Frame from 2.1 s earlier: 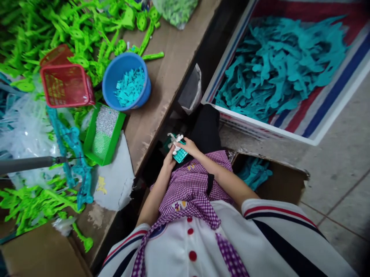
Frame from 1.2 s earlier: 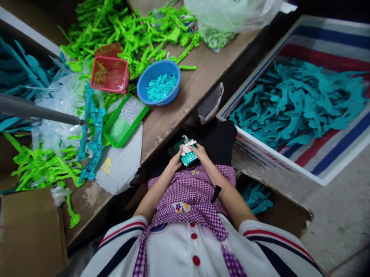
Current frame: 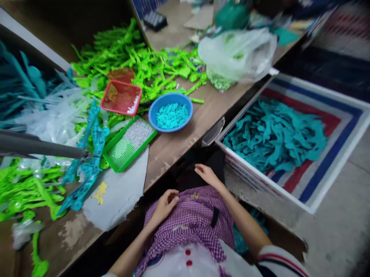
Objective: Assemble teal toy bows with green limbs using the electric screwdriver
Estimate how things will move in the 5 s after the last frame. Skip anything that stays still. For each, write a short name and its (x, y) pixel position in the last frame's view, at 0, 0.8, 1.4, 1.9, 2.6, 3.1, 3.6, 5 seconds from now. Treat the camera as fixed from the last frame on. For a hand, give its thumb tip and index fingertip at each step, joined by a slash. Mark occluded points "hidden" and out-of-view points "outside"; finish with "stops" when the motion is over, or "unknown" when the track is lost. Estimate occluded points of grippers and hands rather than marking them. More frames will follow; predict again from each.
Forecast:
clear plastic bag of small green parts: (237, 56) (237, 56) (237, 56) (237, 56) (228, 47) (228, 40) stops
dark blue card box: hidden (186, 45) (186, 45) (182, 58) (186, 65) stops
left hand: (178, 196)/(178, 193) (179, 95)/(181, 95) (174, 66)/(174, 60) (156, 72)/(153, 71) (150, 78)/(151, 84) (154, 58)/(156, 56) (135, 70)/(136, 74) (146, 68)/(147, 71)
right hand: (194, 167)/(194, 166) (184, 63)/(180, 66) (172, 76)/(172, 73) (183, 73)/(183, 73) (217, 9)/(221, 7) (173, 58)/(171, 57) (171, 63)/(168, 61) (254, 7)/(260, 10)

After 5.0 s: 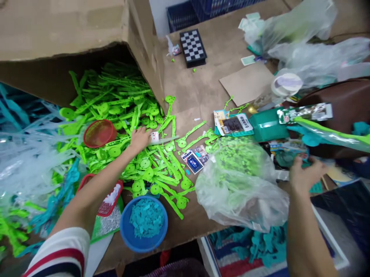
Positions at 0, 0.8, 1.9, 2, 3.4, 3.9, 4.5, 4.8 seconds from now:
teal ridged plastic tray: (232, 132) (232, 132) (198, 146) (193, 164) (195, 205) (171, 228) (186, 211) (199, 236)
teal ridged plastic tray: (316, 186) (316, 186) (316, 186) (316, 186) hidden (305, 173) (356, 218) (210, 235)
black and white printed packet: (235, 124) (235, 124) (204, 149) (201, 152) hidden hidden hidden hidden
left hand: (150, 136)/(152, 131) (165, 140)/(170, 137) (181, 158)/(188, 157) (191, 152)/(196, 154) (203, 217)/(195, 201) (179, 237)/(168, 217) (192, 225)/(183, 213) (203, 248)/(198, 232)

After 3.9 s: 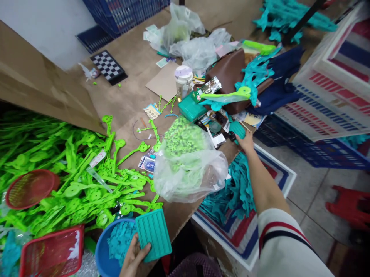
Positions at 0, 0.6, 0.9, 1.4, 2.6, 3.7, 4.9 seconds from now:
teal ridged plastic tray: (153, 235) (161, 211) (181, 225) (178, 234) hidden hidden hidden
teal ridged plastic tray: (238, 129) (262, 145) (176, 223) (174, 242) hidden hidden hidden
left hand: (152, 238)/(144, 227) (158, 220)/(153, 215) (173, 233)/(172, 223) (166, 265)/(166, 244) (154, 276)/(156, 269) outside/(157, 275) (112, 221)/(111, 215)
right hand: (237, 134)/(247, 130) (255, 148)/(260, 148) (185, 223)/(187, 211) (187, 250)/(186, 239) (158, 238)/(161, 233) (152, 250)/(153, 246) (121, 208)/(121, 204)

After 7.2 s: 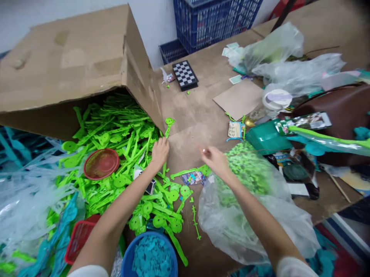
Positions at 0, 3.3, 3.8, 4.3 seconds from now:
clear plastic bag of small green parts: (251, 204) (64, 178) (59, 185) (53, 192)
left hand: (167, 147)/(170, 140) (53, 176)/(46, 178) unknown
right hand: (205, 155)/(207, 156) (186, 188)/(182, 177) (233, 191)/(230, 179) (192, 184)/(193, 172)

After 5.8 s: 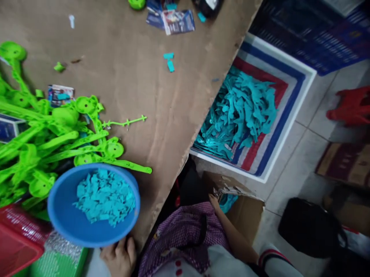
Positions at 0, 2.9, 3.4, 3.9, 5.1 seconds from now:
green plastic bow limb: (136, 3) (136, 3) (136, 3) (136, 3) outside

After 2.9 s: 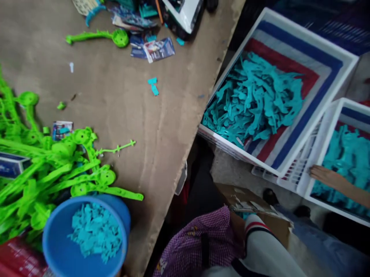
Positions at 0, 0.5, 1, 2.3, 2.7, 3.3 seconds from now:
green plastic bow limb: (99, 36) (99, 36) (99, 36) outside hidden hidden
blue bowl of small teal parts: (87, 236) (87, 236) (87, 236) (87, 236) (101, 227) (84, 260)

